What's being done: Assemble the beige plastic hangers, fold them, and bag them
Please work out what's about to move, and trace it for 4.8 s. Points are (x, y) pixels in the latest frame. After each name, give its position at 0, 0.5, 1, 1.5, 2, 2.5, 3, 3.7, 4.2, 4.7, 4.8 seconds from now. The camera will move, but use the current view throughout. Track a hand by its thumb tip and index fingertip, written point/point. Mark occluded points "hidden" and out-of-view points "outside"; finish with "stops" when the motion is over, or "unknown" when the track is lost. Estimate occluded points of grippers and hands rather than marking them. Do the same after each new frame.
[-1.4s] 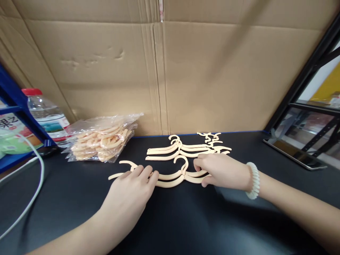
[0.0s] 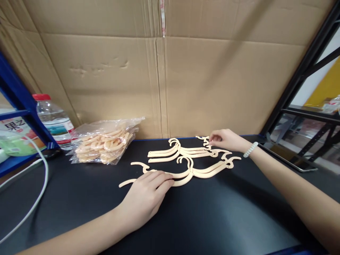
beige plastic folding hanger: (180, 154) (180, 154) (180, 154) (180, 154) (180, 154) (179, 149) (192, 143) (204, 154) (206, 156) (204, 163) (204, 164)
small beige hanger end piece: (208, 143) (208, 143) (211, 140) (169, 170) (152, 172) (152, 170) (136, 172) (134, 158) (139, 156) (139, 159) (138, 159)
left hand: (165, 188)/(176, 185) (165, 187)/(176, 185) (165, 188)/(175, 187) (175, 188)/(178, 181) (169, 177)/(164, 186) (168, 177)/(161, 182) (159, 171)/(157, 179) (153, 164)/(148, 168) (152, 168)/(150, 169) (153, 169)/(146, 174) (154, 169)/(146, 173)
right hand: (210, 145)/(211, 146) (217, 142)/(212, 143) (214, 136)/(214, 138) (179, 170)/(182, 170) (196, 155)/(194, 156) (193, 155)/(194, 157) (200, 151)/(192, 150) (210, 160)/(206, 161) (211, 161)/(207, 160) (211, 166)/(206, 168) (211, 167)/(205, 167)

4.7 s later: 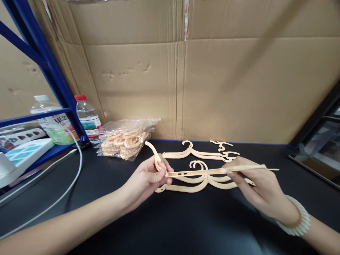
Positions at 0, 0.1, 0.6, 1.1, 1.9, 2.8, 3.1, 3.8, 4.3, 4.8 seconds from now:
beige plastic folding hanger: (224, 171) (224, 172) (221, 166) (220, 150) (209, 182) (204, 173) stops
small beige hanger end piece: (157, 157) (156, 157) (150, 158) (149, 167) (151, 183) (153, 170) (148, 175) stops
small beige hanger end piece: (224, 144) (224, 144) (224, 144) (224, 144) (224, 144) (224, 144) (224, 144) (226, 143) (212, 145) (189, 181)
left hand: (170, 170)/(163, 173) (171, 170)/(163, 173) (172, 168)/(160, 170) (178, 183)/(174, 189) (186, 229)/(200, 214) (183, 214)/(193, 200) (183, 216)/(196, 208) (184, 215)/(196, 210) (183, 184)/(192, 186) (182, 178)/(185, 177)
right hand: (231, 174)/(225, 175) (232, 175)/(225, 175) (229, 177)/(223, 174) (229, 165)/(226, 164) (228, 190)/(225, 191) (221, 176)/(218, 176) (233, 153)/(230, 155) (224, 142)/(225, 139) (212, 143)/(211, 145) (193, 162)/(193, 158)

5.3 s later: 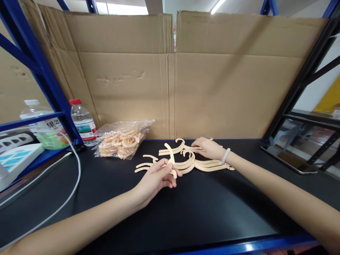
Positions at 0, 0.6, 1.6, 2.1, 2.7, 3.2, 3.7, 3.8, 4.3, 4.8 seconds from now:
beige plastic folding hanger: (183, 147) (191, 125) (209, 148) (208, 150) (199, 153) (200, 136) (192, 160) (192, 165) stops
small beige hanger end piece: (172, 159) (157, 154) (155, 149) (156, 151) (150, 151) (149, 144) (144, 169) (148, 166) stops
left hand: (177, 163)/(173, 171) (173, 162)/(167, 160) (167, 157)/(164, 159) (168, 161)/(163, 163) (167, 159)/(158, 160) (168, 159)/(162, 164) (174, 188)/(184, 188) (175, 189)/(185, 189) (176, 190)/(185, 188) (175, 190)/(186, 183)
right hand: (195, 150)/(193, 150) (203, 137)/(203, 136) (213, 150)/(206, 149) (212, 152)/(206, 152) (209, 158)/(201, 156) (209, 152)/(203, 148) (207, 167)/(202, 170) (210, 170)/(206, 174) (216, 169)/(214, 173) (215, 168)/(215, 170)

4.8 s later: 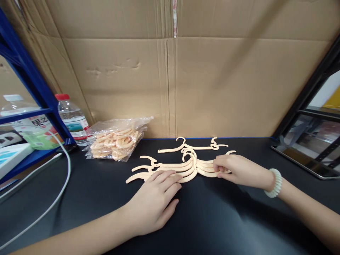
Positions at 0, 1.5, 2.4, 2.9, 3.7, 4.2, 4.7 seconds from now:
beige plastic folding hanger: (184, 145) (184, 145) (184, 145) (184, 145) (186, 134) (214, 150) (219, 154)
small beige hanger end piece: (214, 140) (214, 137) (194, 143) (179, 170) (159, 163) (150, 162) (150, 156)
left hand: (175, 202)/(188, 192) (173, 196)/(188, 186) (179, 180)/(184, 174) (186, 182)/(181, 183) (175, 171)/(170, 173) (171, 168)/(167, 169) (166, 162)/(163, 165)
right hand: (221, 172)/(221, 175) (216, 140)/(210, 138) (198, 137)/(198, 140) (186, 154)/(188, 158) (199, 142)/(199, 142) (220, 155)/(217, 161) (222, 158)/(220, 163)

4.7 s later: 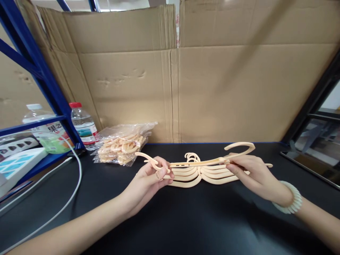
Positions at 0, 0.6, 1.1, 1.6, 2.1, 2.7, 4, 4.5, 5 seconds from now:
beige plastic folding hanger: (198, 164) (198, 164) (198, 164) (198, 164) (198, 164) (198, 164) (198, 164) (198, 159) (198, 149)
beige plastic folding hanger: (199, 169) (199, 169) (199, 169) (199, 169) (199, 169) (199, 169) (199, 169) (199, 161) (199, 152)
beige plastic folding hanger: (200, 173) (200, 173) (200, 173) (200, 173) (200, 173) (200, 173) (200, 173) (201, 164) (200, 155)
beige plastic folding hanger: (201, 178) (201, 178) (201, 178) (201, 178) (201, 178) (201, 178) (201, 178) (202, 168) (200, 158)
beige plastic folding hanger: (223, 161) (221, 162) (222, 164) (219, 170) (213, 166) (213, 155) (204, 181) (204, 171) (201, 161)
small beige hanger end piece: (154, 162) (155, 164) (156, 165) (156, 166) (148, 168) (152, 172) (149, 180) (155, 169) (158, 164)
left hand: (169, 168)/(166, 171) (169, 172)/(167, 176) (171, 175)/(168, 178) (174, 180)/(165, 179) (171, 174)/(160, 175) (188, 219)/(187, 224) (186, 221)/(189, 208) (186, 218)/(192, 196) (184, 207)/(193, 188)
right hand: (226, 165)/(224, 170) (227, 165)/(224, 171) (227, 167)/(222, 171) (225, 172)/(219, 176) (221, 172)/(217, 178) (219, 165)/(227, 177) (209, 185)/(203, 169) (205, 174)/(202, 160) (201, 161)/(201, 151)

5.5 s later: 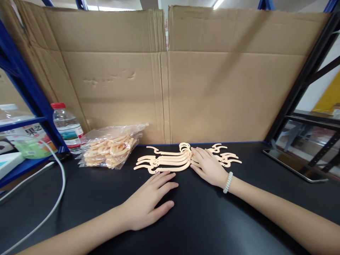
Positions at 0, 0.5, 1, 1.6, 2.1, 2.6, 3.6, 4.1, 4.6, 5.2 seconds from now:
beige plastic folding hanger: (191, 163) (191, 163) (191, 163) (191, 163) (191, 164) (198, 151) (190, 161) (184, 157) (181, 154) (179, 176)
small beige hanger end piece: (147, 167) (147, 167) (147, 167) (147, 167) (147, 167) (150, 164) (162, 177) (159, 170) (157, 168) (148, 170)
left hand: (170, 203)/(179, 188) (166, 198)/(175, 189) (163, 198)/(171, 193) (163, 196)/(173, 190) (163, 195)/(172, 190) (161, 196)/(170, 189) (162, 180)/(166, 180) (159, 171)/(159, 174) (158, 169)/(158, 173) (158, 169)/(153, 174)
right hand: (192, 164)/(189, 150) (200, 168)/(193, 167) (202, 166)/(196, 167) (204, 169)/(200, 167) (203, 168)/(203, 170) (206, 162)/(207, 162) (203, 171)/(197, 166) (212, 158)/(213, 159) (209, 162)/(207, 163) (204, 166)/(201, 157)

